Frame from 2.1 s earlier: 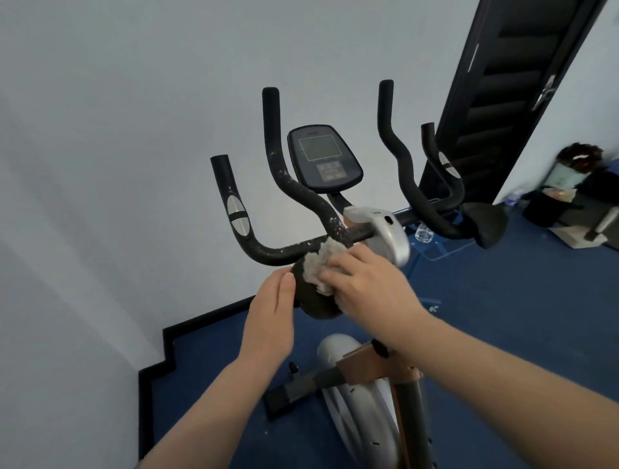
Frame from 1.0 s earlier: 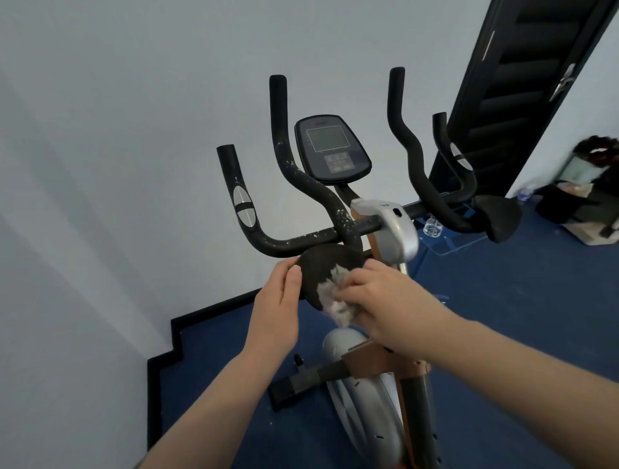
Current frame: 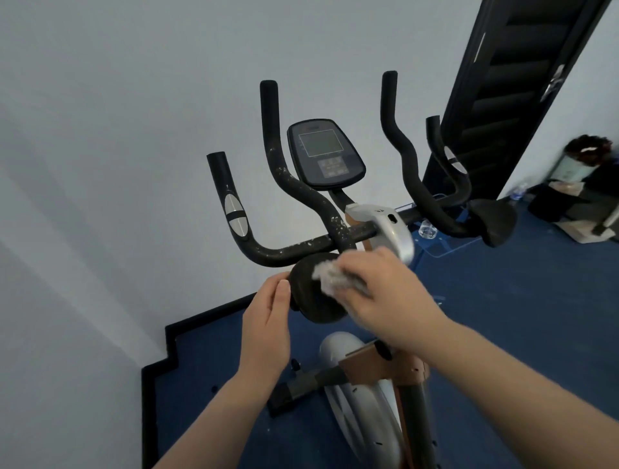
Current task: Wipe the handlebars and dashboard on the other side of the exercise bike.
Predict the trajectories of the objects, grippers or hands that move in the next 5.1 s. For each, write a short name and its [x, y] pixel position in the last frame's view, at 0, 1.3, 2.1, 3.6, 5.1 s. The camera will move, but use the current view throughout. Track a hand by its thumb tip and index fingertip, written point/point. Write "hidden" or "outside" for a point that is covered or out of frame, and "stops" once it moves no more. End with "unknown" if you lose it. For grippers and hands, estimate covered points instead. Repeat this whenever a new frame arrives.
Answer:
gray cleaning cloth: [335, 278] [410, 274] [351, 239] [339, 210] [271, 159]
left hand: [283, 280]/[303, 272] [321, 247]/[328, 240] [333, 242]/[316, 234] [337, 237]/[318, 236] [235, 161]/[226, 147]
right hand: [334, 288]/[337, 287] [395, 261]/[397, 245] [342, 250]/[344, 238] [327, 221]/[323, 193] [258, 172]/[267, 155]

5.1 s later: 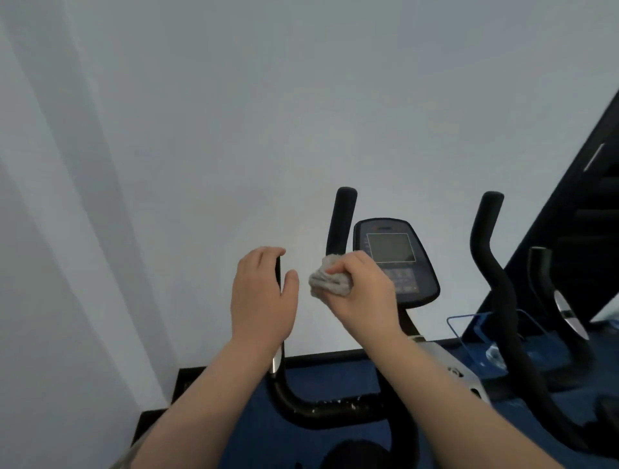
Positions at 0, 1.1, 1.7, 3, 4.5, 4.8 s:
gray cleaning cloth: [330, 278] [389, 188] [353, 240] [343, 318] [423, 379] [422, 374]
left hand: [289, 270]/[283, 250] [287, 272]/[283, 256] [291, 273]/[284, 255] [313, 326]/[307, 288] outside/[378, 397] outside/[381, 401]
right hand: [311, 289]/[327, 273] [379, 185]/[382, 172] [348, 235]/[350, 227] [349, 330]/[331, 310] [426, 404]/[416, 374] [430, 383]/[411, 359]

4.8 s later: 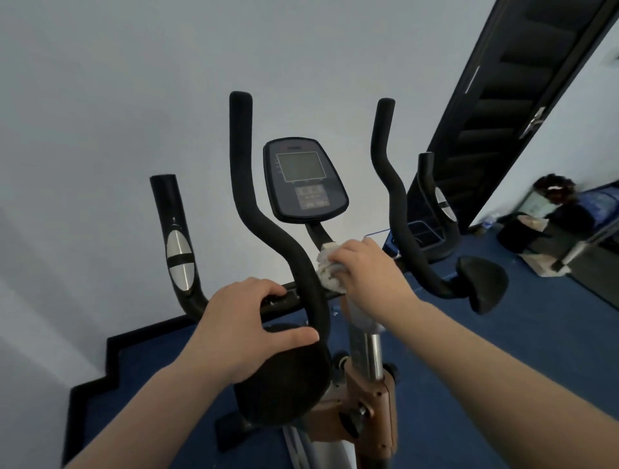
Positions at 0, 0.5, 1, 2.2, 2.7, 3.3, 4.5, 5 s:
gray cleaning cloth: [332, 267] [316, 239] [274, 301] [196, 301] [163, 246] [191, 196] [165, 226] [170, 258]
left hand: [318, 338]/[295, 292] [292, 334]/[273, 285] [263, 337]/[245, 310] [139, 192]/[159, 171] [132, 192]/[166, 171] [120, 190]/[151, 166] [130, 184]/[158, 173] [140, 208]/[172, 182]
right hand: [338, 272]/[322, 257] [316, 241]/[311, 217] [274, 305]/[257, 289] [182, 310]/[205, 287] [149, 242]/[173, 228] [190, 193]/[199, 182] [157, 221]/[164, 222] [162, 264]/[178, 261]

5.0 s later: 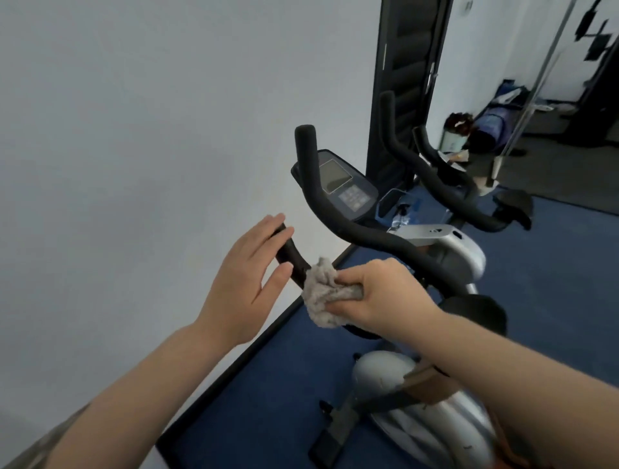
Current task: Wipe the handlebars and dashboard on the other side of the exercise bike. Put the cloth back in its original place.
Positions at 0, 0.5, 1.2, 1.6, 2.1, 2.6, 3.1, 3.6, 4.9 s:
gray cleaning cloth: [326, 293] [388, 318] [455, 239] [403, 291] [343, 309] [313, 287] [473, 451] outside hidden
left hand: [286, 261]/[290, 227] [341, 293]/[342, 289] [346, 294]/[346, 290] [337, 299]/[341, 285] [315, 281]/[306, 241] [281, 253]/[297, 231] [459, 359]/[474, 337] outside unknown
right hand: [326, 301]/[331, 293] [393, 330]/[408, 308] [439, 238]/[455, 243] [413, 295]/[414, 293] [339, 314]/[346, 307] [326, 318]/[320, 285] outside/[478, 431] outside unknown

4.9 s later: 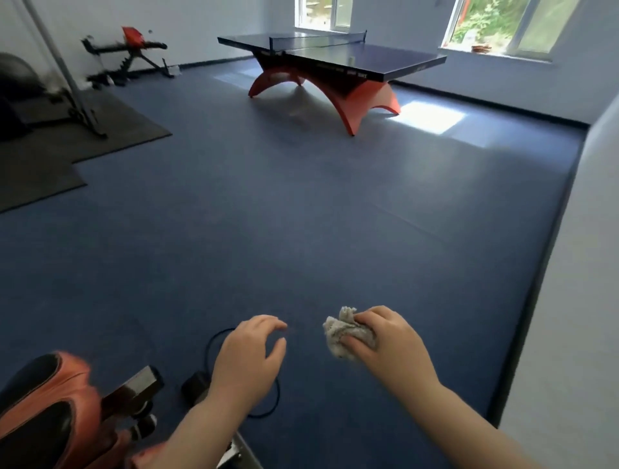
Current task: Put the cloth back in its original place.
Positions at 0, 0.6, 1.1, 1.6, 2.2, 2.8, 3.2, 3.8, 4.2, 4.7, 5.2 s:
gray cleaning cloth: [346, 334] [290, 232] [227, 181] [163, 149] [20, 176] outside outside outside outside outside outside
left hand: [281, 336]/[286, 322] [253, 247]/[251, 240] [189, 194]/[187, 190] [138, 168]/[132, 167] outside outside outside outside outside outside outside
right hand: [342, 334]/[349, 323] [288, 232]/[288, 223] [224, 180]/[224, 177] [159, 146]/[158, 146] [15, 173]/[12, 175] outside outside outside outside outside outside

